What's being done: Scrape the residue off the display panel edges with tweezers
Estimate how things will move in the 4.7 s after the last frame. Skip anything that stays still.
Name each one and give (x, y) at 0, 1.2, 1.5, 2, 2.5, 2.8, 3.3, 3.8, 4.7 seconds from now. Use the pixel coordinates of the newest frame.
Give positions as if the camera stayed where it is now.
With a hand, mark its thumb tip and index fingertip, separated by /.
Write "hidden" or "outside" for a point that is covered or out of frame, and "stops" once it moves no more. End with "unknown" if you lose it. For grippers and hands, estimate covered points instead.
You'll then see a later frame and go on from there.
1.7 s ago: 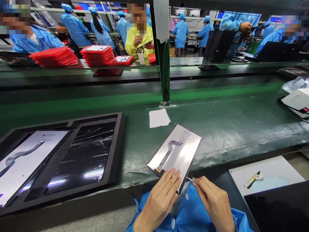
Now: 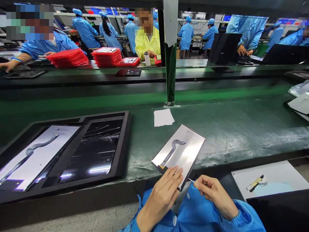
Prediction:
metal tweezers: (193, 182) (200, 173) (202, 171) (205, 169) (207, 166) (210, 163) (212, 157) (215, 153) (198, 166)
left hand: (175, 185)/(185, 176) (175, 184)/(184, 178) (175, 184)/(184, 178) (174, 184)/(185, 177) (175, 184)/(184, 178) (175, 185)/(184, 178) (175, 185)/(184, 177) (174, 184)/(185, 177) (183, 178)/(186, 182)
right hand: (193, 180)/(197, 189) (202, 173)/(201, 182) (204, 170)/(204, 179) (205, 167)/(207, 176) (208, 163)/(209, 173) (210, 161)/(210, 169) (212, 157)/(214, 165) (216, 154)/(216, 160) (199, 165)/(199, 174)

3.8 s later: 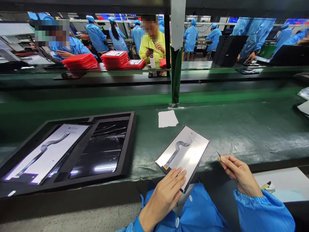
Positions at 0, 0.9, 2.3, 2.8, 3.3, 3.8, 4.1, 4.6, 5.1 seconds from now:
metal tweezers: (220, 156) (202, 168) (193, 188) (192, 188) (192, 189) (195, 187) (197, 185) (202, 181) (205, 177)
left hand: (178, 186)/(188, 179) (187, 179)/(189, 184) (181, 179)/(184, 184) (185, 175)/(187, 177) (177, 183)/(187, 175) stops
right hand: (221, 156)/(220, 164) (203, 167)/(203, 176) (193, 190)/(194, 195) (194, 190)/(191, 197) (196, 188)/(190, 197) (198, 186)/(194, 196) (200, 184)/(196, 194) (206, 181)/(201, 191) (209, 177)/(204, 186)

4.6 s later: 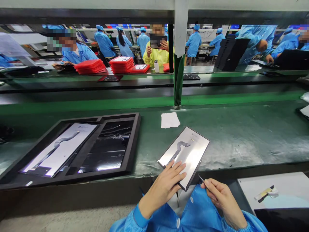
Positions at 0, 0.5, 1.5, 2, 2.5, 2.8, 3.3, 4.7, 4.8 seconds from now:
metal tweezers: (202, 180) (206, 176) (210, 170) (211, 170) (201, 177) (200, 174) (194, 190) (195, 195) (196, 195)
left hand: (178, 180)/(187, 175) (178, 181)/(187, 175) (180, 182)/(187, 175) (180, 182)/(188, 175) (190, 193)/(191, 184) (188, 185)/(191, 189) (187, 180)/(189, 185) (187, 176)/(194, 174) (187, 176)/(194, 174)
right hand: (206, 179)/(201, 190) (209, 176)/(204, 185) (213, 170)/(207, 179) (214, 169)/(208, 178) (203, 177)/(200, 188) (200, 177)/(201, 181) (197, 189)/(196, 202) (197, 189)/(194, 204) (197, 189)/(195, 205)

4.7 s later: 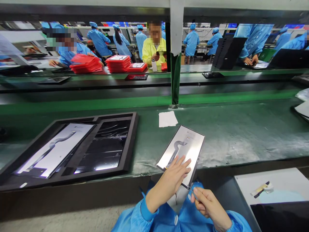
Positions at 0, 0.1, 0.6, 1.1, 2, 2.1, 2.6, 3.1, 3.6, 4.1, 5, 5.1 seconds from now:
metal tweezers: (193, 193) (193, 193) (199, 184) (208, 175) (213, 176) (210, 177) (200, 182) (201, 179) (199, 179) (201, 181) (198, 178) (198, 178)
left hand: (185, 174)/(191, 172) (185, 174)/(192, 172) (185, 174)/(192, 172) (202, 171)/(202, 174) (194, 179)/(195, 157) (195, 199)/(193, 163) (175, 181)/(190, 169) (171, 182)/(189, 170) (178, 179)/(187, 173) (182, 182)/(191, 174) stops
right hand: (194, 187)/(192, 202) (194, 187)/(193, 202) (201, 182)/(197, 193) (210, 178)/(207, 187) (215, 181)/(209, 181) (211, 180)/(205, 178) (200, 183)/(195, 184) (201, 180)/(197, 178) (201, 180)/(197, 180) (204, 184)/(199, 183) (203, 181)/(198, 182) (204, 179)/(198, 182)

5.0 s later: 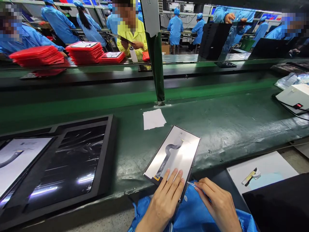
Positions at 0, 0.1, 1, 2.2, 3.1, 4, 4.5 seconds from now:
right hand: (199, 187)/(193, 188) (199, 186)/(193, 188) (196, 181)/(196, 192) (198, 186)/(194, 191) stops

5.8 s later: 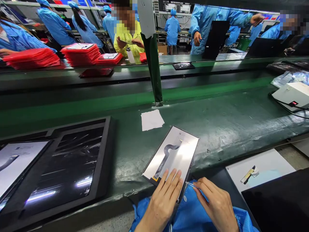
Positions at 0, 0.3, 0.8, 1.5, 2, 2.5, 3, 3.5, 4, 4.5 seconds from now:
metal tweezers: (191, 184) (191, 184) (191, 184) (191, 184) (191, 184) (192, 183) (197, 174) (192, 184) (192, 184) (200, 179)
right hand: (198, 187)/(193, 187) (198, 186)/(193, 188) (198, 185)/(194, 188) (198, 186)/(193, 188) (197, 186)/(192, 189) (198, 183)/(193, 189) (203, 176)/(197, 179) (198, 185)/(192, 187) (198, 185)/(193, 188) (202, 179)/(197, 179)

